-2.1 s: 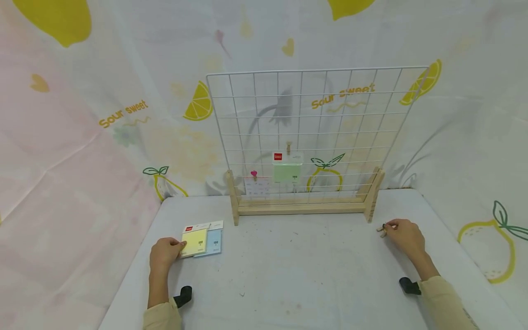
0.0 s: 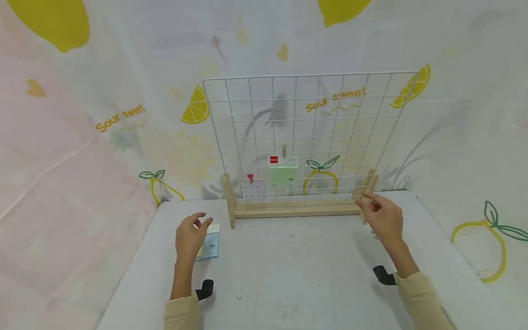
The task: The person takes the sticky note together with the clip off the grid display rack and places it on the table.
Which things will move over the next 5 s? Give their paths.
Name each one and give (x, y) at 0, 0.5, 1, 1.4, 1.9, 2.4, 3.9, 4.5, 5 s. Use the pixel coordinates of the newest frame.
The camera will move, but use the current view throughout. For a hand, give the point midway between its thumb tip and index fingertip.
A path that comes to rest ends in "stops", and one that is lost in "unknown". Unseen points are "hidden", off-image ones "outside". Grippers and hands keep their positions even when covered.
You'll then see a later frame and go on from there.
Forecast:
green sticky note pack: (284, 171) (284, 171) (284, 171) (284, 171) (284, 171) (284, 171) (284, 171) (280, 172) (296, 245)
left hand: (203, 218) (214, 212) (220, 207) (226, 202) (236, 196) (244, 192) (264, 180) (267, 176) (271, 178)
right hand: (357, 199) (348, 194) (339, 189) (330, 183) (323, 178) (311, 171) (277, 151) (279, 146) (280, 145)

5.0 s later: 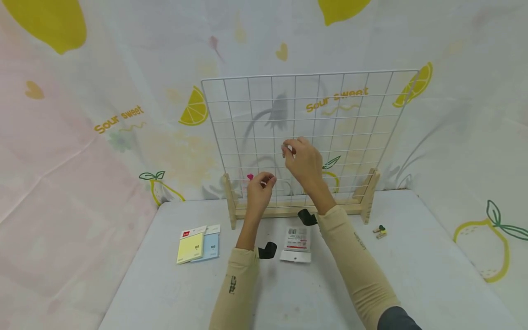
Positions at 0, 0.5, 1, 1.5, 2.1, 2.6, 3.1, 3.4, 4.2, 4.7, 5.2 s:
green sticky note pack: (297, 244) (297, 244) (297, 244) (297, 244) (297, 244) (297, 244) (297, 244) (298, 244) (294, 239) (284, 236) (261, 236)
wooden clip with pale decoration: (288, 148) (288, 149) (290, 148) (304, 158) (319, 168) (335, 177) (348, 189) (357, 193) (371, 206) (376, 212) (379, 217)
left hand: (271, 178) (272, 180) (272, 183) (280, 199) (283, 226) (282, 252) (277, 257) (278, 254) (280, 237) (274, 224) (248, 222)
right hand: (280, 145) (279, 146) (282, 145) (296, 156) (313, 169) (329, 177) (344, 188) (353, 194) (366, 206) (372, 209) (376, 214)

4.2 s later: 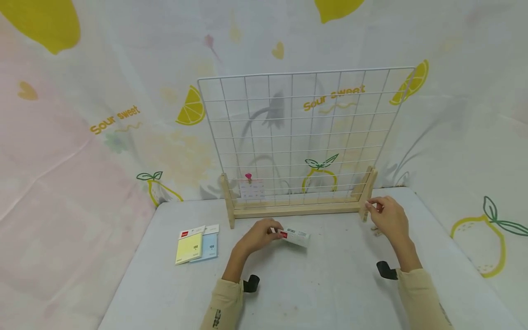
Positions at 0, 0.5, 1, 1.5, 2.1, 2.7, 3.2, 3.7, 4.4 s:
green sticky note pack: (293, 237) (283, 235) (260, 235) (228, 234) (204, 239) (202, 242) (198, 244) stops
wooden clip with pale decoration: (369, 204) (375, 210) (377, 215) (377, 221) (379, 224) (380, 226) (376, 229) stops
left hand: (279, 236) (272, 223) (246, 221) (212, 219) (183, 227) (177, 235) (176, 232) (193, 221) (216, 214)
right hand: (364, 204) (370, 207) (374, 212) (376, 217) (378, 220) (380, 225) (381, 219) (372, 209) (336, 196)

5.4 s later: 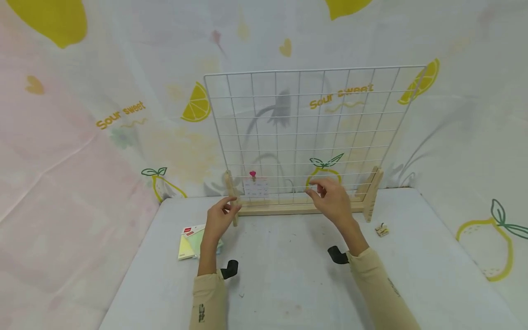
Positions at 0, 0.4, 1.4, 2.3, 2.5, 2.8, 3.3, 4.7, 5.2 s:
left hand: (234, 203) (238, 201) (243, 196) (243, 193) (244, 194) (244, 194) (244, 196) (242, 197) (238, 200)
right hand: (303, 189) (288, 187) (269, 182) (256, 178) (254, 178) (252, 178) (249, 175) (247, 173) (255, 175)

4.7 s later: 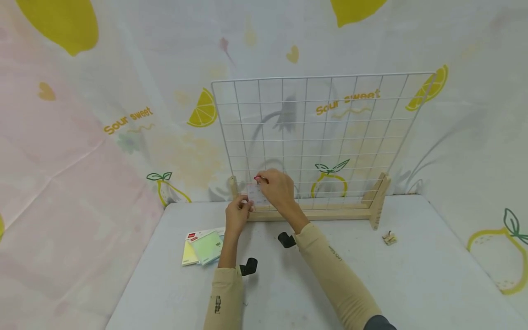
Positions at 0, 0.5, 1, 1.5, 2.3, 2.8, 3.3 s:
pale pink patterned note: (254, 192) (256, 197) (248, 202) (236, 207) (222, 216) (214, 227) (211, 231)
wooden clip with pink heart: (259, 179) (266, 182) (284, 187) (301, 193) (331, 202) (355, 209) (376, 218)
left hand: (247, 202) (243, 205) (234, 209) (221, 215) (204, 226) (196, 234) (193, 239)
right hand: (252, 178) (260, 181) (279, 187) (296, 193) (326, 201) (351, 209) (373, 217)

